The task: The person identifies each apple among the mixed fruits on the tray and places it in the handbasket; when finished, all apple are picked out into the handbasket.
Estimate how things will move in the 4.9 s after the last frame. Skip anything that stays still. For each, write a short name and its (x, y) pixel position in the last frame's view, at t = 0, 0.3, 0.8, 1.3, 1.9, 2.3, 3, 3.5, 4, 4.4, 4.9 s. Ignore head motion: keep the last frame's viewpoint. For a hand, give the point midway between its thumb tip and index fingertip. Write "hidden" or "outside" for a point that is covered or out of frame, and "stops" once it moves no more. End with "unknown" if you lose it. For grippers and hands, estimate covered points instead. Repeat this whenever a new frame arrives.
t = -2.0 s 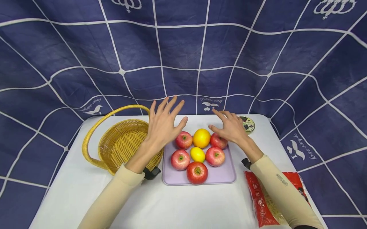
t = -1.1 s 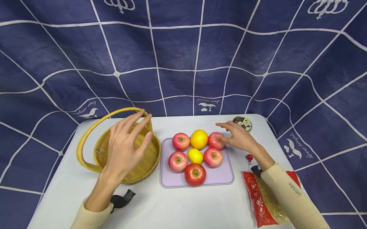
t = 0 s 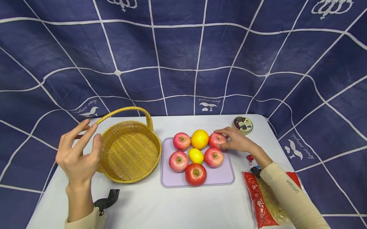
pink-red apple: (217, 141) (218, 141) (217, 141) (217, 141) (217, 139) (217, 137) (212, 133) (202, 133) (190, 134) (179, 136) (168, 139)
right hand: (214, 141) (214, 140) (214, 141) (212, 141) (212, 140) (212, 137) (206, 133) (195, 133) (182, 134) (171, 137) (158, 140)

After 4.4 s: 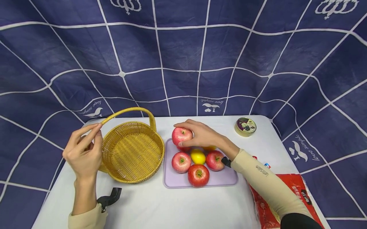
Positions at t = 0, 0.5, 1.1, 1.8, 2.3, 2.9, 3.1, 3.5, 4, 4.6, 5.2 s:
pink-red apple: (182, 136) (170, 139) (158, 143) (145, 149) (140, 150) (133, 148) (130, 146) (127, 145) (128, 144) (121, 145) (117, 144)
right hand: (174, 137) (161, 140) (149, 145) (137, 151) (132, 152) (124, 149) (121, 148) (118, 147) (119, 146) (112, 148) (109, 143)

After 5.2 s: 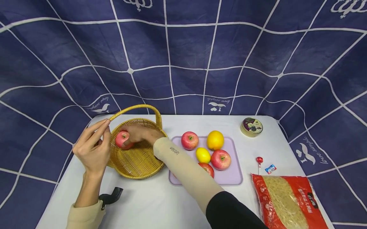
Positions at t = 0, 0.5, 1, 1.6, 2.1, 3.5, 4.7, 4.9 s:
right hand: (116, 139) (114, 137) (125, 140) (160, 139) (196, 141) (216, 161) (214, 158) (213, 156)

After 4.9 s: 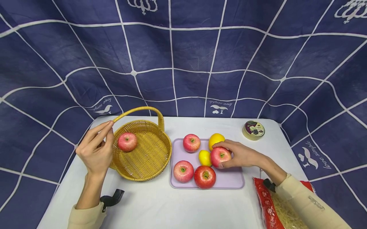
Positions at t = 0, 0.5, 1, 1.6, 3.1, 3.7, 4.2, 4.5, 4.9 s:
pink-red apple: (221, 156) (211, 153) (202, 151) (188, 151) (159, 143) (151, 142) (146, 140) (144, 138) (142, 138)
right hand: (215, 159) (205, 155) (195, 153) (181, 153) (150, 144) (143, 142) (136, 141) (134, 138) (132, 138)

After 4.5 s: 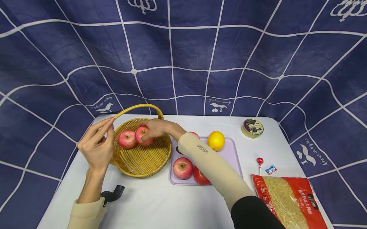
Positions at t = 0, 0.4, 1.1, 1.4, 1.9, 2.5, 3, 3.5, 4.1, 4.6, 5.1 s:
right hand: (135, 136) (132, 135) (136, 133) (137, 133) (138, 131) (138, 131) (138, 131) (139, 133) (148, 143) (171, 147) (194, 159)

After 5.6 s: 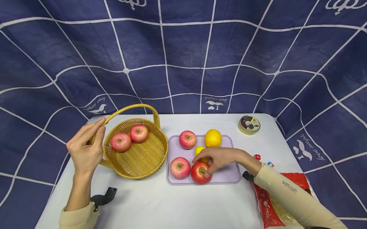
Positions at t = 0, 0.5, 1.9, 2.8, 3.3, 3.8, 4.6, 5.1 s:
large deep red apple: (201, 172) (200, 172) (202, 174) (204, 173) (200, 171) (197, 171) (187, 170) (180, 170)
right hand: (198, 172) (198, 177) (197, 177) (196, 173) (192, 172) (190, 171) (182, 169) (174, 166)

